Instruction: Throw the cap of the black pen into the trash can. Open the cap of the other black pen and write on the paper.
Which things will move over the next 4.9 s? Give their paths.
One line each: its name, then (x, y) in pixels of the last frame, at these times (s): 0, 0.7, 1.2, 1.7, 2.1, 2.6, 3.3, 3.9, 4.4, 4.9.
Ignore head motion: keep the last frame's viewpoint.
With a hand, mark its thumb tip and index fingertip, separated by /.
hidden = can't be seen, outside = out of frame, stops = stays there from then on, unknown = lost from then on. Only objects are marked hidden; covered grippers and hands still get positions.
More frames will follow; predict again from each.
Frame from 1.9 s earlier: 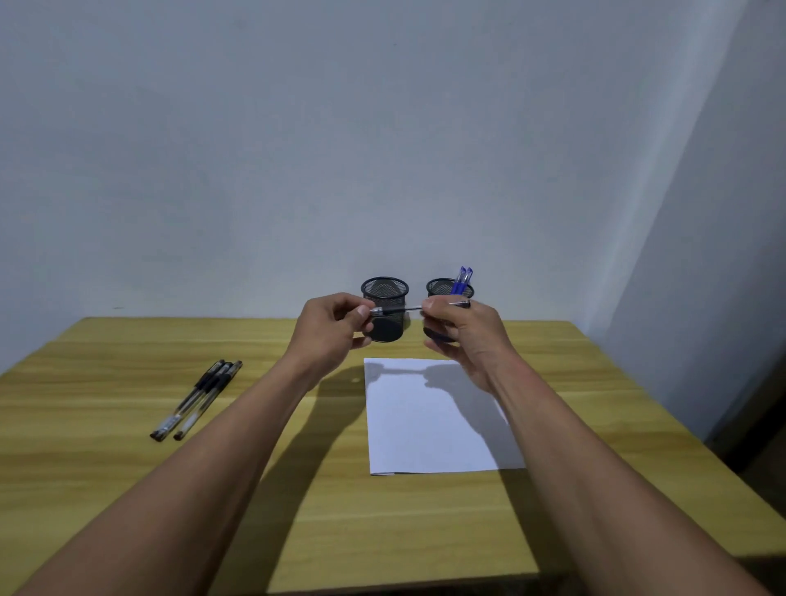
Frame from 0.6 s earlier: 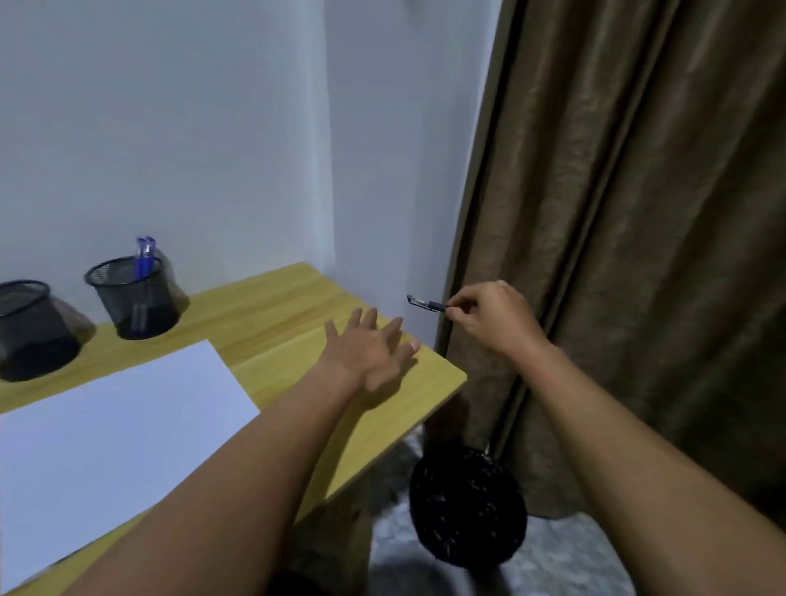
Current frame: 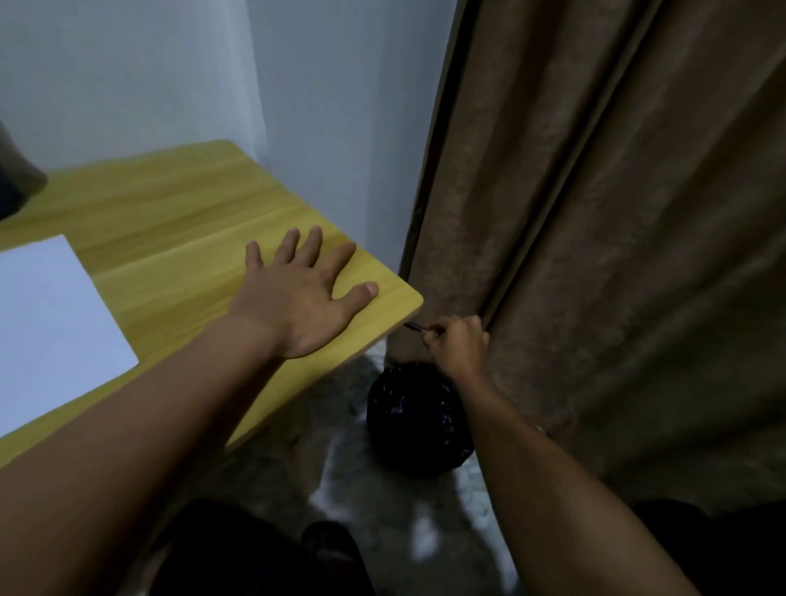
black gel pen: (422, 329) (427, 374) hidden hidden hidden hidden hidden hidden hidden hidden
left hand: (372, 281)/(351, 238) (377, 285)/(353, 239) (378, 285)/(351, 234) (362, 258)/(319, 232) (30, 193)/outside unknown
right hand: (427, 330)/(426, 329) (436, 379)/(434, 380) (426, 375)/(430, 370) (433, 266)/(434, 266) (154, 155)/(198, 148) outside outside outside outside outside

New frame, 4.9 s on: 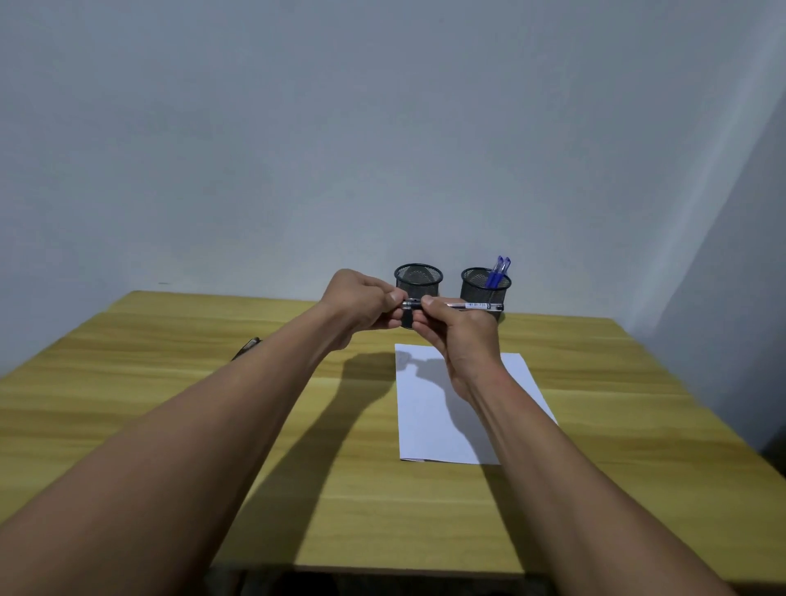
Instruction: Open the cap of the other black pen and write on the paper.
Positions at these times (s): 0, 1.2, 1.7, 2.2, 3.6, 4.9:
black gel pen with white label: (452, 305) (470, 308) (455, 337) (448, 337) (440, 350) (461, 317)
clear pen cap with black clip: (408, 302) (363, 297) (399, 332) stops
left hand: (398, 299)/(401, 304) (358, 296)/(359, 298) (395, 328)/(397, 329) (397, 360)/(389, 346) (402, 384)/(394, 361) (381, 317)/(377, 313)
right hand: (423, 303)/(423, 307) (448, 303)/(448, 309) (434, 337)/(432, 344) (429, 340)/(427, 345) (421, 356)/(423, 369) (442, 318)/(437, 328)

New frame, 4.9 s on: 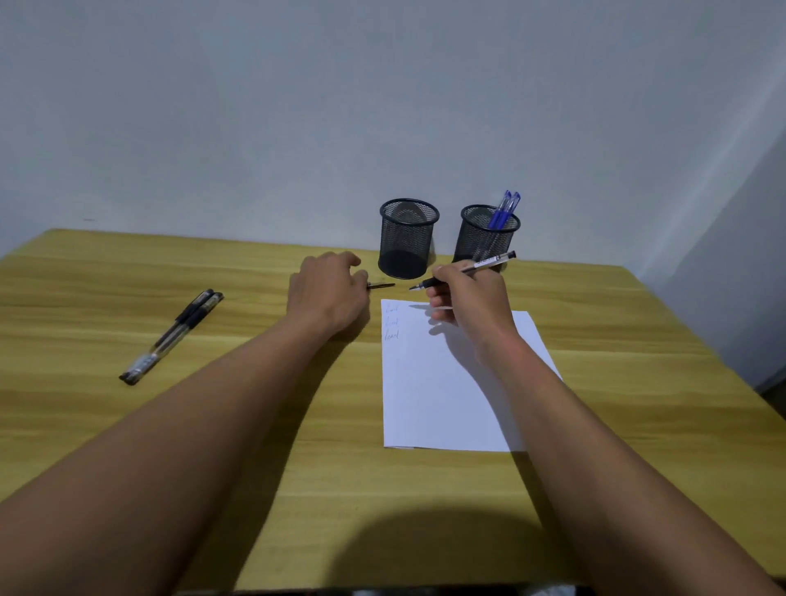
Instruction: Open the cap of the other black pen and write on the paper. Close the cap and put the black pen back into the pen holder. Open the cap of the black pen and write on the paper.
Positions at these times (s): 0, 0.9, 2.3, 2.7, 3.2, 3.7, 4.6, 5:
black gel pen with white label: (463, 270) (485, 255) (478, 210) (442, 160) (407, 220) stops
black gel pen with clear barrel: (177, 338) (177, 338) (177, 338) (177, 338) (177, 338) (177, 338) (179, 348) (193, 316)
clear pen cap with black clip: (379, 285) (428, 260) (476, 159) (454, 119) (410, 189) stops
left hand: (362, 269)/(357, 263) (413, 256)/(421, 258) (382, 161)/(374, 183) (421, 256)/(385, 225) (411, 256)/(383, 228) (277, 302)/(269, 273) (160, 351)/(157, 351) (148, 321)/(150, 319)
right hand: (437, 272)/(431, 283) (461, 251)/(462, 249) (479, 219)/(478, 221) (440, 162)/(440, 161) (431, 177)/(424, 182) (315, 246)/(305, 241) (191, 330)/(180, 327) (217, 312)/(207, 317)

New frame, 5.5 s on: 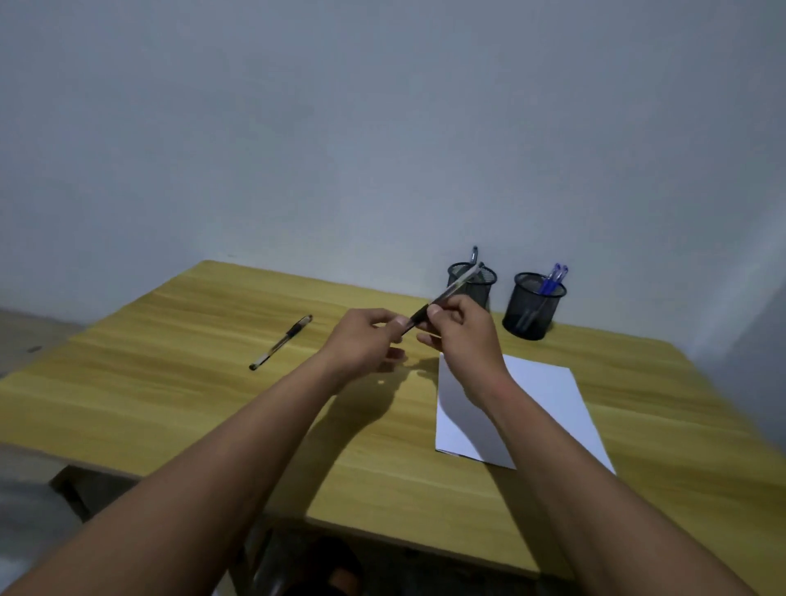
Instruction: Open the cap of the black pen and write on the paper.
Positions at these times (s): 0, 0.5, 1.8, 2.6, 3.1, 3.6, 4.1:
black gel pen with clear barrel: (442, 299) (493, 311) (490, 346) (490, 358) (486, 362) (491, 361) (493, 360)
clear pen cap with black clip: (405, 327) (446, 314) (438, 327) (442, 335) stops
left hand: (403, 318)/(406, 325) (440, 317)/(443, 311) (435, 330)/(437, 325) (436, 382)/(437, 368) (444, 397)/(439, 368) stops
right hand: (435, 307)/(430, 311) (462, 310)/(462, 311) (467, 341)/(463, 346) (465, 358)/(464, 364) (462, 366)/(466, 375) (466, 367)/(470, 377) (469, 364)/(473, 373)

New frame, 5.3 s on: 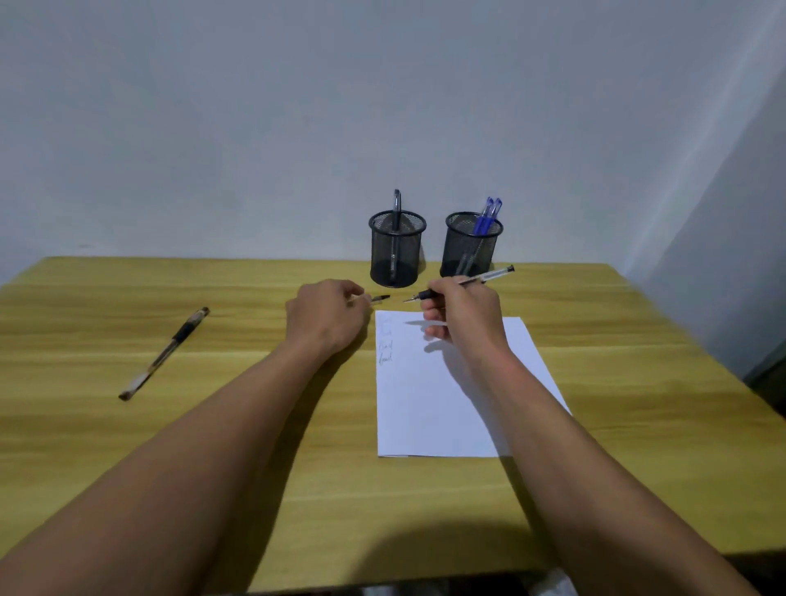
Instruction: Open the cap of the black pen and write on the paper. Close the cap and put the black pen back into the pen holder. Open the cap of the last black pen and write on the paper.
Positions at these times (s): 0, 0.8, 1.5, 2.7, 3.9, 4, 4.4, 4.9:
black gel pen with clear barrel: (461, 284) (463, 277) (449, 269) (417, 190) (398, 230) stops
black gel pen with clear barrel: (165, 354) (165, 354) (165, 354) (165, 354) (165, 354) (156, 359) (155, 335) (319, 241)
clear pen cap with black clip: (378, 299) (410, 284) (394, 268) (426, 158) (384, 193) (384, 193) (384, 193) hidden
clear pen cap with black clip: (200, 316) (200, 316) (200, 316) (200, 316) hidden hidden hidden (275, 273)
left hand: (366, 292)/(363, 294) (404, 292)/(403, 281) (388, 274)/(393, 264) (413, 258)/(387, 231) (153, 354)/(127, 339) (140, 366)/(133, 366) (112, 334)/(111, 316) (260, 270)/(273, 274)
right hand: (432, 288)/(422, 295) (439, 275)/(436, 275) (452, 267)/(454, 265) (410, 186)/(418, 188) (195, 334)/(177, 311) (191, 339)/(170, 327) (192, 326)/(181, 325) (292, 263)/(285, 257)

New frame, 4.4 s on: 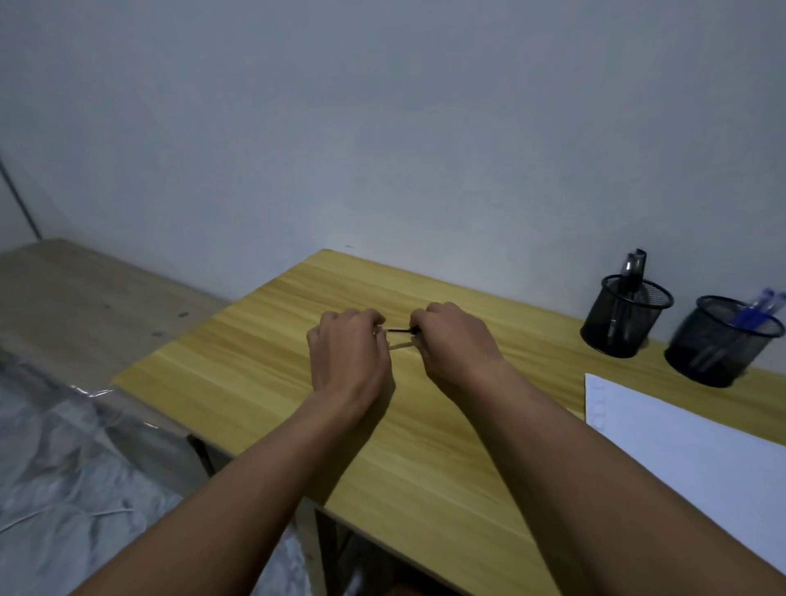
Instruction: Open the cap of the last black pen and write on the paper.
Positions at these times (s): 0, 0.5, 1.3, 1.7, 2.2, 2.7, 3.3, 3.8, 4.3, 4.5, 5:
black gel pen with clear barrel: (399, 331) (574, 295) (753, 379) (693, 413) (678, 410) (678, 435) (672, 436) (676, 438) (681, 439) (693, 437) (710, 409)
clear pen cap with black clip: hidden (515, 311) (570, 331) (582, 361) stops
left hand: (382, 322)/(381, 307) (512, 306)/(516, 311) (563, 336)/(566, 334) (583, 355)/(582, 358) (582, 387)/(573, 362) (599, 464)/(579, 412) (596, 463)/(580, 412) (596, 463)/(579, 413) (599, 463)/(581, 412) (597, 464)/(580, 412) (577, 358)/(563, 340)
right hand: (423, 332)/(415, 329) (543, 308)/(540, 301) (701, 363)/(695, 367) (651, 397)/(644, 402) (649, 400)/(631, 405) (635, 427)/(641, 448) (628, 434)/(639, 453) (636, 437)/(644, 457) (638, 440)/(649, 456) (655, 435)/(654, 453) (670, 404)/(664, 408)

